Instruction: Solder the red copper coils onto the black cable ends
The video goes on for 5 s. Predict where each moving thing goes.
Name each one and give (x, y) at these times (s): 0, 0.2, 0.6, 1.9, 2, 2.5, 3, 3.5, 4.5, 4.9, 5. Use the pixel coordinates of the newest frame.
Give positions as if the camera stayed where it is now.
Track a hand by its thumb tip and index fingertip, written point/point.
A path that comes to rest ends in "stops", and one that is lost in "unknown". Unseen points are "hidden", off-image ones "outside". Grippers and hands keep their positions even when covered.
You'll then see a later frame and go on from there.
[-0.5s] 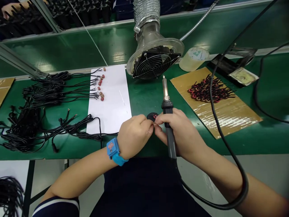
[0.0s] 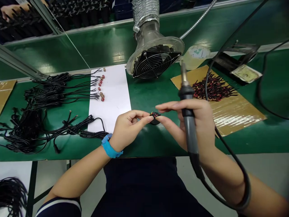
soldering iron: (189, 119) (183, 121) (186, 120) (209, 135) (207, 135) (204, 134) (203, 134) (201, 130) (175, 119) stops
thin solder wire: hidden hidden hidden (120, 104) (121, 103) (122, 105) (122, 105) (123, 105) (120, 95) (120, 97) (119, 98)
left hand: (151, 118)/(149, 119) (149, 121)/(148, 117) (150, 115)/(152, 113) (152, 117)/(151, 122) (152, 117)/(151, 122) (153, 117)/(152, 121) (154, 117)/(153, 121) (154, 117)/(153, 121) (152, 118)/(156, 117) (155, 117)/(155, 119) (154, 116)/(154, 119)
right hand: (158, 119)/(170, 111) (155, 117)/(165, 108) (157, 118)/(171, 109) (187, 128)/(185, 122) (186, 128)/(184, 121) (183, 128)/(182, 121) (185, 127)/(183, 120) (181, 124)/(183, 112) (158, 114)/(158, 110) (158, 115)/(159, 110) (161, 113)/(162, 109)

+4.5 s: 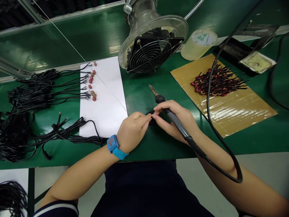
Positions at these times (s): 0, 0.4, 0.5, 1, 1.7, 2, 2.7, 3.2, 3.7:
soldering iron: (176, 121) (175, 121) (177, 120) (182, 122) (181, 125) (196, 139) (206, 161) stops
right hand: (156, 115)/(156, 110) (156, 116)/(157, 111) (159, 114)/(160, 110) (162, 118)/(162, 115) (162, 118)/(163, 114) (175, 126)/(178, 114) (181, 147)/(185, 136) stops

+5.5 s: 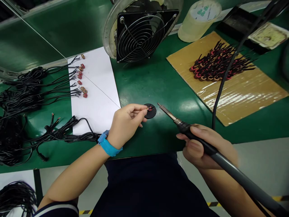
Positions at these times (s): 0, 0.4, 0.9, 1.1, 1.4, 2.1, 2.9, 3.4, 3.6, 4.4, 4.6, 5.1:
soldering iron: (214, 155) (189, 136) (173, 127) (172, 133) (178, 116) (183, 122) (188, 119) (171, 111) (164, 113) (162, 117) (166, 114) (177, 116)
bundled black cable: (83, 137) (81, 137) (81, 137) (80, 138) (80, 138) (81, 138) (79, 138) (74, 140) (74, 139) (73, 140) (74, 139) (76, 138)
thin solder wire: (105, 93) (105, 95) (103, 93) (103, 93) (101, 94) (104, 90) (105, 93) (98, 86) (96, 85) (98, 90) (105, 96) (104, 95)
left hand: (147, 111)/(148, 111) (143, 110)/(145, 107) (143, 110)/(145, 108) (144, 110)/(144, 107) (145, 110)/(143, 108) (146, 115)/(150, 112) (147, 118)/(153, 117) (143, 107)/(137, 104) (144, 108)/(139, 106) (146, 113)/(145, 115) (147, 111)/(147, 116) (145, 109)/(146, 113)
right hand: (183, 139)/(195, 127) (170, 124)/(170, 115) (155, 121)/(153, 119) (155, 122)/(153, 122) (157, 111)/(157, 106) (162, 117)/(162, 112) (165, 115)/(167, 109) (154, 108)/(151, 103) (149, 108)/(145, 106) (149, 110)/(145, 110) (150, 109)/(148, 109) (157, 112)/(154, 108)

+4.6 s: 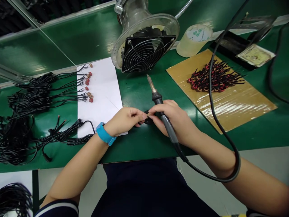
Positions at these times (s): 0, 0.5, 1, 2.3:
soldering iron: (166, 121) (176, 122) (162, 116) (194, 157)
bundled black cable: (81, 140) (83, 139) (84, 140) (87, 138)
right hand: (152, 115)/(150, 115) (158, 118)/(155, 114) (153, 114)/(148, 111) (173, 150)/(177, 136)

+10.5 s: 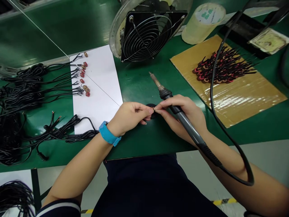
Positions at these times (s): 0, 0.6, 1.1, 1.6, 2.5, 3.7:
soldering iron: (183, 118) (173, 115) (171, 114) (202, 131) (208, 151) (214, 154)
bundled black cable: (83, 136) (84, 135) (84, 135) (87, 135) stops
right hand: (160, 110)/(162, 106) (158, 108)/(156, 104) (157, 108)/(155, 105) (175, 117)/(180, 103) (179, 139)/(188, 128) (183, 138)/(196, 128)

